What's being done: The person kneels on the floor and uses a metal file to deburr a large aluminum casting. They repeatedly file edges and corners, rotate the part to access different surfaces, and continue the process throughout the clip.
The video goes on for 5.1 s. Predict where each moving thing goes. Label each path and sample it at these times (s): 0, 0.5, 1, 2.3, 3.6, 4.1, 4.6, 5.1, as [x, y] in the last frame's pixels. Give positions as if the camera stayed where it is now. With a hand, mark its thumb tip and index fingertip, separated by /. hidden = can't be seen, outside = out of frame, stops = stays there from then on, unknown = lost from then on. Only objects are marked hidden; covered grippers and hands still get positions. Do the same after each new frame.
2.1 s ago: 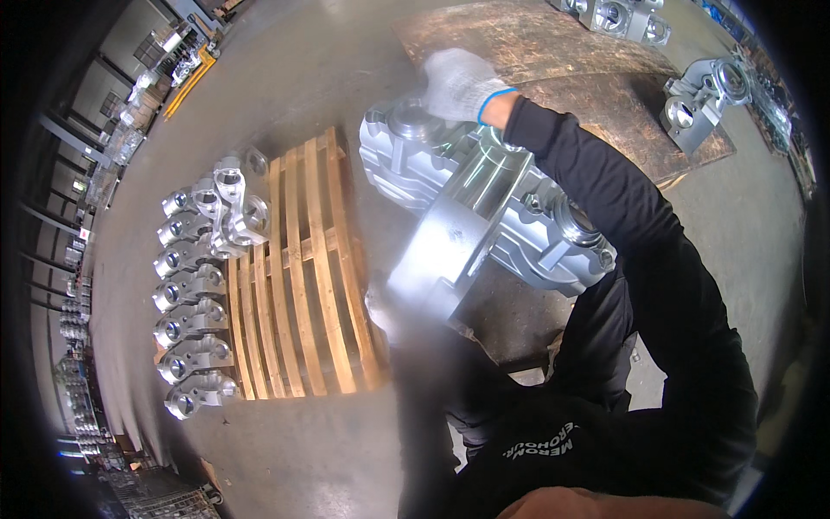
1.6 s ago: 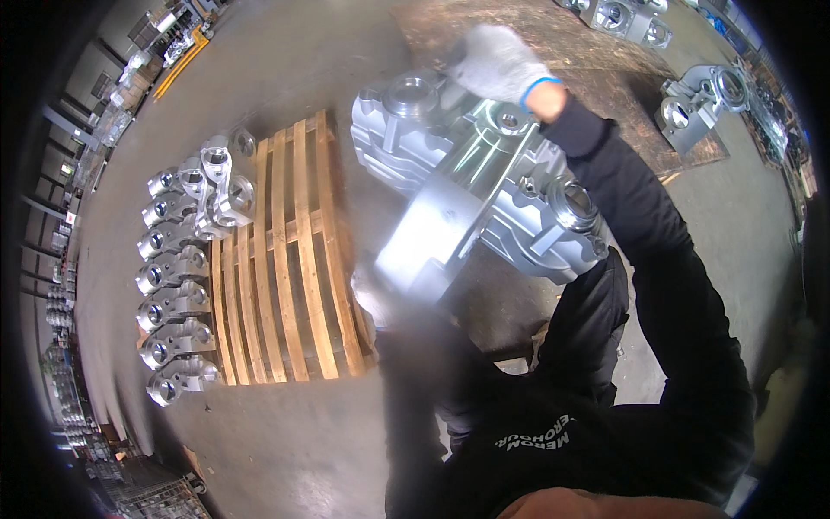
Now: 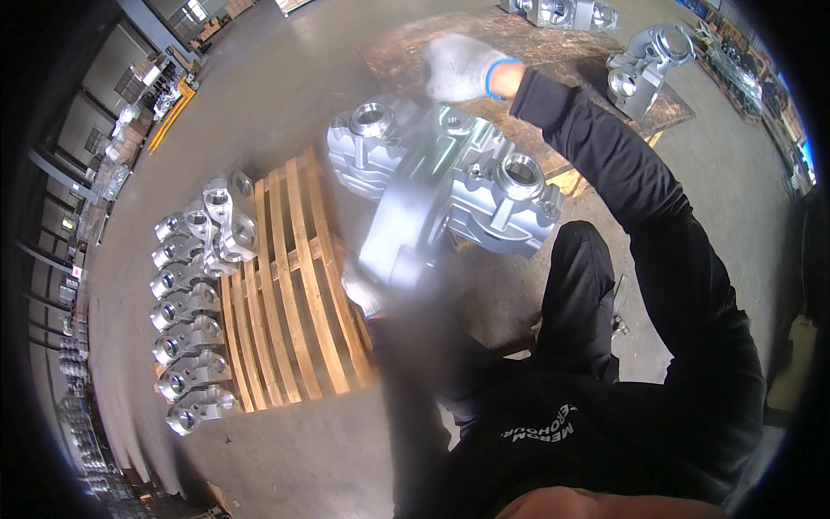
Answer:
large aluminum casting: [431, 182] [427, 184] [423, 184] [422, 184] [411, 182] [444, 144] [449, 117] [492, 95]
metal hand file: hidden hidden hidden [531, 154] [550, 178] [605, 157] [604, 157] [577, 118]
left hand: [348, 256]/[354, 246] [339, 253]/[350, 241] [341, 253]/[354, 239] [336, 258]/[348, 245] [334, 255]/[347, 239] [335, 150]/[336, 145] [342, 61]/[352, 69] [400, 5]/[409, 26]
right hand: [434, 87]/[446, 85] [469, 101]/[483, 97] [499, 131]/[494, 121] [544, 167]/[542, 159] [558, 187]/[551, 180] [618, 192]/[603, 180] [575, 188]/[581, 173] [554, 144]/[566, 133]

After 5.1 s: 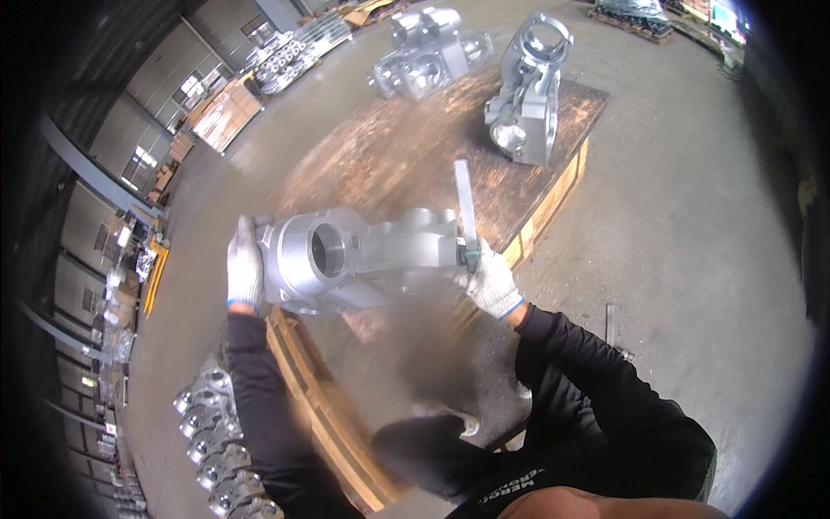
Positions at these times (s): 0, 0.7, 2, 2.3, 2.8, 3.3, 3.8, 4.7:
large aluminum casting: [363, 257] [347, 241] [348, 273] [359, 266] [360, 253] [359, 257] [400, 295] [391, 247]
metal hand file: [467, 218] [499, 210] [432, 120] [414, 135] [428, 142] [443, 146] [544, 202] [463, 136]
left hand: [242, 215]/[267, 221] [276, 231]/[270, 229] [348, 357]/[334, 349] [353, 360]/[330, 359] [337, 359]/[327, 351] [326, 367]/[319, 359] [295, 359]/[313, 338] [282, 265]/[280, 280]
right hand: [451, 264]/[462, 240] [502, 243]/[501, 233] [435, 141]/[431, 148] [429, 150]/[424, 161] [438, 178]/[441, 170] [431, 163]/[423, 174] [518, 241]/[519, 244] [471, 167]/[474, 167]

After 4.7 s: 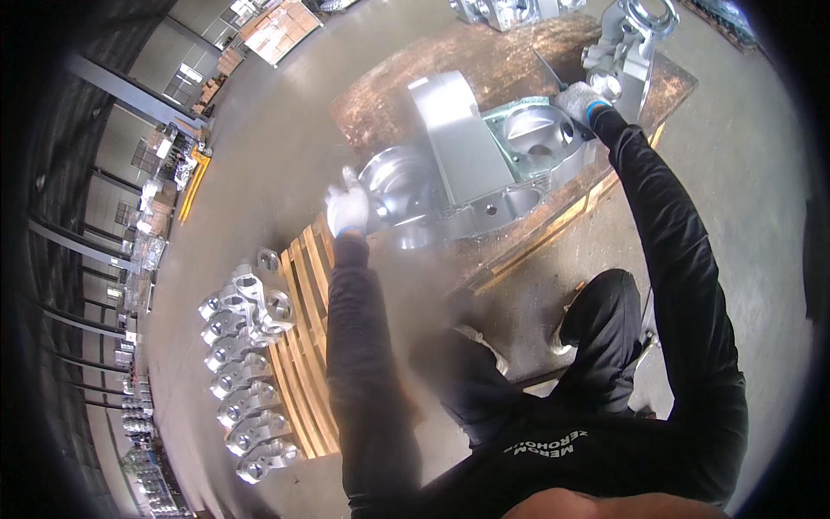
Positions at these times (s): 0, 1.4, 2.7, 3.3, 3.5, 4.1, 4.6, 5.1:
large aluminum casting: [467, 169] [483, 175] [482, 177] [480, 179] [482, 178] [483, 181] [480, 184] [477, 187]
metal hand file: [555, 75] [563, 77] [577, 86] [616, 149] [611, 152] [613, 153] [559, 96] [564, 107]
left hand: [345, 169]/[339, 186] [384, 320]/[303, 249] [425, 211]/[425, 226] [421, 216]/[420, 230] [423, 233]/[424, 241] [416, 229]/[419, 238] [424, 228]/[426, 234] [430, 224]/[432, 233]
right hand: [559, 108]/[562, 108] [565, 121]/[573, 116] [586, 123]/[584, 125] [655, 181]/[641, 166] [651, 180]/[640, 173] [643, 181]/[630, 163] [601, 115]/[583, 110] [573, 113]/[571, 106]

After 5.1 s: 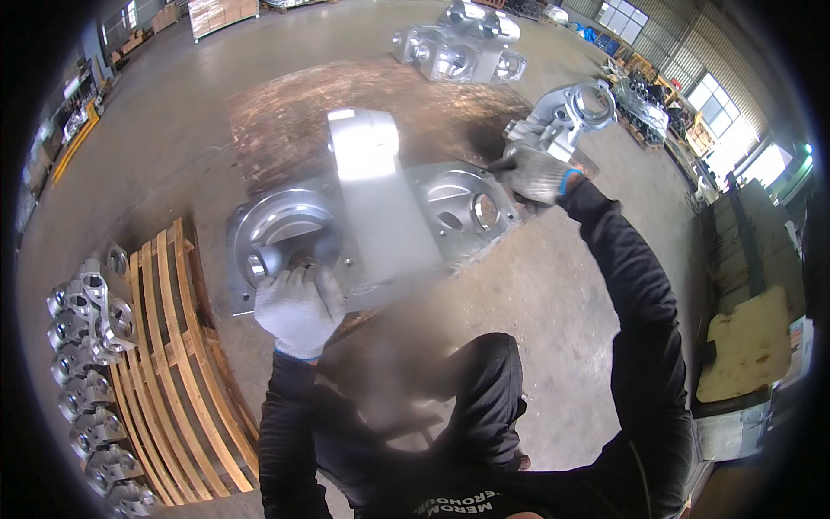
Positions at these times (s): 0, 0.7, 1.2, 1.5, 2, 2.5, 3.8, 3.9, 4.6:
large aluminum casting: [383, 234] [375, 230] [375, 237] [365, 242] [344, 238] [343, 248] [342, 245] [351, 244] [357, 251]
metal hand file: [482, 170] [435, 183] [462, 177] [366, 187] [297, 181] [271, 184] [230, 215] [245, 215] [239, 282]
left hand: [321, 266]/[319, 276] [321, 261]/[319, 280] [329, 255]/[318, 280] [334, 255]/[323, 281] [340, 258]/[328, 261] [344, 261]/[333, 254] [346, 259]/[331, 252] [347, 256]/[331, 250] [349, 256]/[336, 256]
right hand: [493, 178]/[488, 171] [440, 196]/[441, 194] [449, 207]/[464, 191] [414, 217]/[416, 200] [333, 189]/[313, 182] [309, 195]/[291, 186] [264, 200]/[252, 198] [281, 201]/[266, 200] [275, 274]/[263, 267]

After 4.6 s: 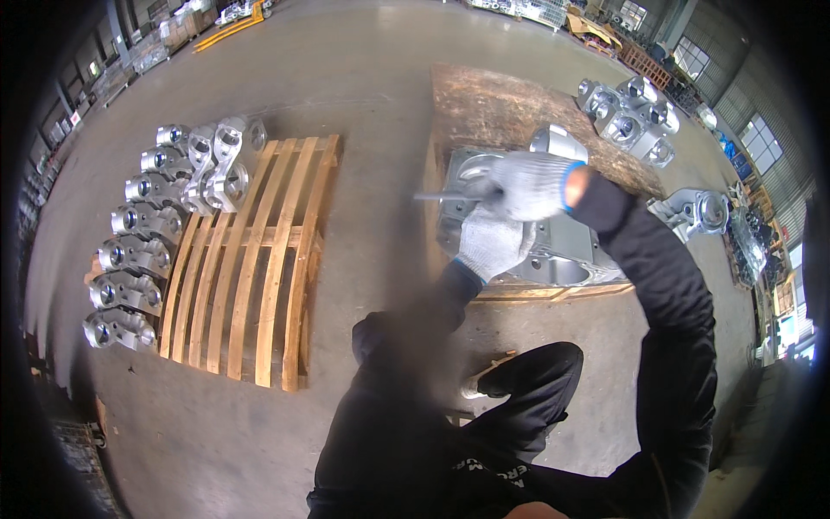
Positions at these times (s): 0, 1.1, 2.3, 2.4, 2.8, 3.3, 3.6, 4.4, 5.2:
large aluminum casting: [538, 227] [547, 218] [540, 213] [542, 213] [550, 211] [554, 215] [555, 217] stops
metal hand file: [451, 197] [577, 250] [430, 221] [440, 220] [516, 286] [501, 254] [484, 291] [480, 303] [568, 271]
left hand: [533, 227]/[519, 223] [484, 197]/[480, 187] [490, 172]/[473, 159] [490, 171]/[474, 157] [495, 173]/[481, 165] [493, 199]/[489, 187] [493, 198]/[491, 189] [491, 196]/[492, 185] [496, 236]/[490, 227]
right hand: [490, 206]/[474, 198] [559, 289]/[558, 264] [434, 234]/[419, 230] [441, 246]/[428, 237] [509, 337]/[519, 308] [494, 299]/[504, 273] [485, 330]/[493, 305] [487, 339]/[492, 314] [581, 305]/[569, 286]

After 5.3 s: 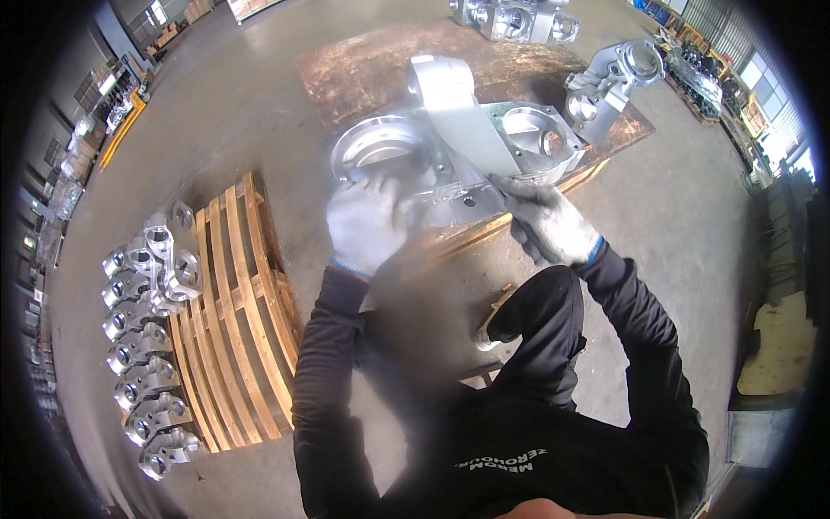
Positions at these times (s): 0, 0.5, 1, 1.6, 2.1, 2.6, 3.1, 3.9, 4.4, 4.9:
metal hand file: [477, 169] [472, 135] [531, 195] [563, 158] [576, 165] [564, 137] [531, 131] [544, 143] [565, 146] [553, 138]
right hand: [515, 205]/[499, 193] [499, 149]/[481, 143] [551, 246]/[548, 215] [563, 208]/[572, 168] [581, 197]/[582, 168] [591, 162]/[575, 150] [532, 164]/[527, 165] [552, 152]/[548, 154] [597, 156]/[601, 155] [573, 147]/[561, 145]

